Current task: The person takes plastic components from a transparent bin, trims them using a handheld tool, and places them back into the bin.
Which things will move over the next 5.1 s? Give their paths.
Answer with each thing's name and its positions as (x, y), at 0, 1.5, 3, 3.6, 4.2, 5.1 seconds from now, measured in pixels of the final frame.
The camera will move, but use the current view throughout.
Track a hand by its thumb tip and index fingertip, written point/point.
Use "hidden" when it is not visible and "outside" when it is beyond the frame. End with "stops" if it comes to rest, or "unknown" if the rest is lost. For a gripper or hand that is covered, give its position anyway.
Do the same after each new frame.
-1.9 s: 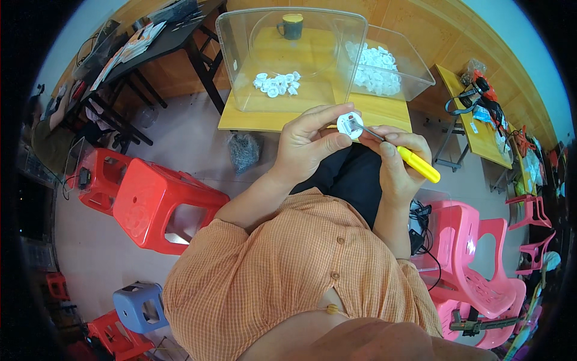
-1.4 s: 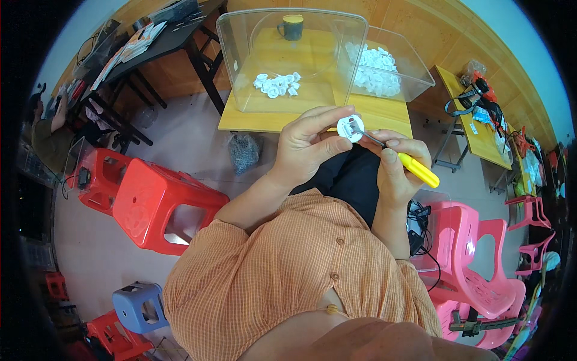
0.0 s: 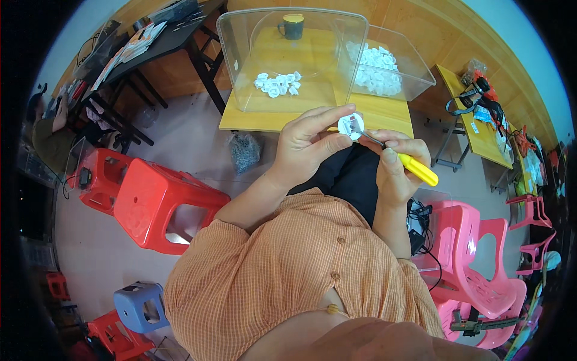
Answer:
yellow-handled trimming knife: (408, 163) (400, 162) (400, 162) (397, 159) (397, 164) (387, 168)
round white plastic component: (351, 125) (342, 117) (347, 123) (345, 122) stops
left hand: (347, 143)/(350, 108) (336, 126)/(339, 97) (345, 136)/(346, 103) (344, 135)/(343, 102) (343, 136)/(345, 103) (343, 133)/(347, 104)
right hand: (387, 153)/(392, 146) (383, 150)/(388, 143) (377, 153)/(384, 145) (380, 149)/(385, 141) (378, 158)/(382, 147) (358, 154)/(368, 147)

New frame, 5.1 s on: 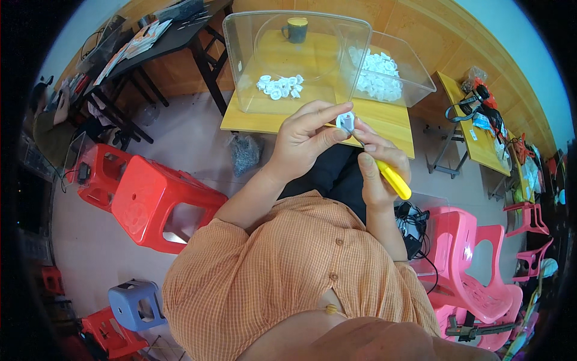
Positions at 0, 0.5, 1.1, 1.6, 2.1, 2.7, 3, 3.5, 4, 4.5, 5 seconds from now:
yellow-handled trimming knife: (387, 171) (395, 165) (399, 163) (393, 167) (385, 171) (385, 170) (389, 168) (388, 167) (393, 162) (400, 158) (394, 161)
right hand: (359, 157)/(369, 151) (369, 154)/(376, 148) (378, 149)/(382, 145) (365, 153)/(374, 147) (357, 156)/(367, 149) (358, 153)/(368, 148) (361, 152)/(370, 148) (360, 149)/(371, 144) (366, 143)/(375, 142) (379, 141)/(384, 140) (367, 142)/(375, 143)

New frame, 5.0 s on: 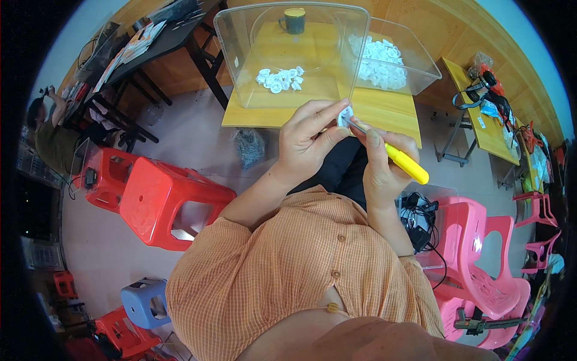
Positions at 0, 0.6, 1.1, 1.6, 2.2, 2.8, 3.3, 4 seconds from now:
yellow-handled trimming knife: (397, 156) (394, 151) (388, 165) (395, 162) (394, 162) (392, 159) (396, 158) (389, 164)
left hand: (345, 132)/(344, 104) (340, 128)/(341, 102) (341, 127)/(344, 103) (341, 125)/(351, 105) (331, 116)/(344, 102) (328, 113)/(342, 102) (335, 122)/(346, 103) (341, 126)/(346, 105)
right hand: (368, 136)/(376, 137) (366, 134)/(373, 133) (357, 143)/(370, 139) (364, 141)/(375, 139) (362, 141)/(373, 137) (362, 136)/(372, 137) (367, 139)/(377, 137) (357, 141)/(367, 140)

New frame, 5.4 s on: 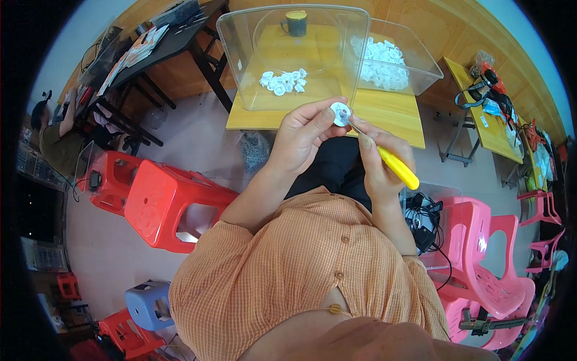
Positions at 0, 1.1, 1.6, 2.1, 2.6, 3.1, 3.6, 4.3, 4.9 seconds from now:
yellow-handled trimming knife: (390, 160) (393, 160) (389, 159) (385, 158) (386, 157) (384, 157) (385, 155) (405, 153) (391, 166)
left hand: (328, 111)/(341, 100) (327, 112)/(340, 96) (326, 113)/(340, 99) (330, 115)/(341, 99) (325, 108)/(341, 100) (328, 110)/(341, 100) (328, 109)/(340, 100) (321, 106)/(331, 93) (335, 122)/(343, 102)
right hand: (358, 140)/(370, 134) (362, 139)/(373, 137) (358, 138)/(370, 136) (356, 136)/(365, 135) (357, 136)/(367, 135) (355, 136)/(365, 132) (359, 135)/(367, 134) (378, 133)/(386, 132) (358, 144)/(370, 141)

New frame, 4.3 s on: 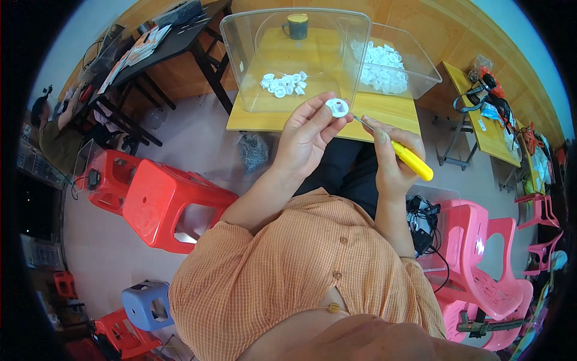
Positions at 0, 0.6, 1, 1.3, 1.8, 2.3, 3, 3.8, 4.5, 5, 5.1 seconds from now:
yellow-handled trimming knife: (403, 154) (389, 166) (390, 168) (392, 166) (384, 167) (387, 165) (408, 138) (463, 151) (498, 176) (487, 166) (487, 166)
round white plastic component: (337, 107) (345, 121) (346, 122) (345, 123) (343, 124) (342, 128) (338, 116) (374, 141) hidden hidden hidden
left hand: (322, 108)/(332, 96) (335, 124)/(343, 104) (338, 124)/(344, 106) (335, 124)/(346, 106) (333, 121)/(346, 108) (334, 124)/(345, 111) (326, 112)/(338, 102) (365, 129)/(375, 125) (398, 149)/(399, 144) (302, 97)/(301, 88) (302, 99)/(303, 92)
right hand: (377, 134)/(385, 134) (358, 145)/(369, 142) (359, 147)/(369, 145) (362, 147)/(372, 144) (357, 149)/(367, 145) (358, 148)/(367, 145) (389, 127)/(390, 125) (450, 129)/(451, 129) (497, 156)/(497, 154) (482, 145)/(483, 142) (481, 144)/(482, 142)

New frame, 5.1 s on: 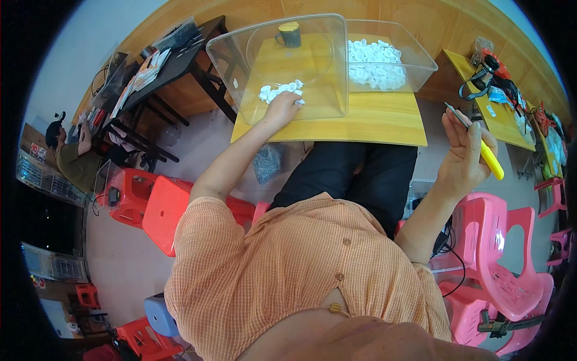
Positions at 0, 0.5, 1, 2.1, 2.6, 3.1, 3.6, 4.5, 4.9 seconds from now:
yellow-handled trimming knife: (485, 152) (428, 138) (397, 140) (388, 152) (381, 156) (378, 154) (373, 156) (369, 165) (388, 152)
round white plastic component: (299, 102) (346, 109) (348, 106) (334, 114) (332, 115) (333, 116) (330, 116) (326, 115) (333, 117)
left hand: (300, 107)/(300, 99) (343, 119)/(341, 96) (345, 117)/(348, 89) (316, 113)/(340, 99) (313, 111)/(338, 104) (311, 111)/(338, 104) (309, 111)/(335, 103) (306, 110)/(332, 102) (313, 110)/(339, 105)
right hand: (475, 128)/(476, 125) (406, 120)/(410, 119) (366, 124)/(373, 116) (356, 139)/(367, 130) (346, 140)/(355, 132) (345, 139)/(353, 132) (340, 140)/(350, 134) (334, 148)/(344, 142) (354, 140)/(365, 134)

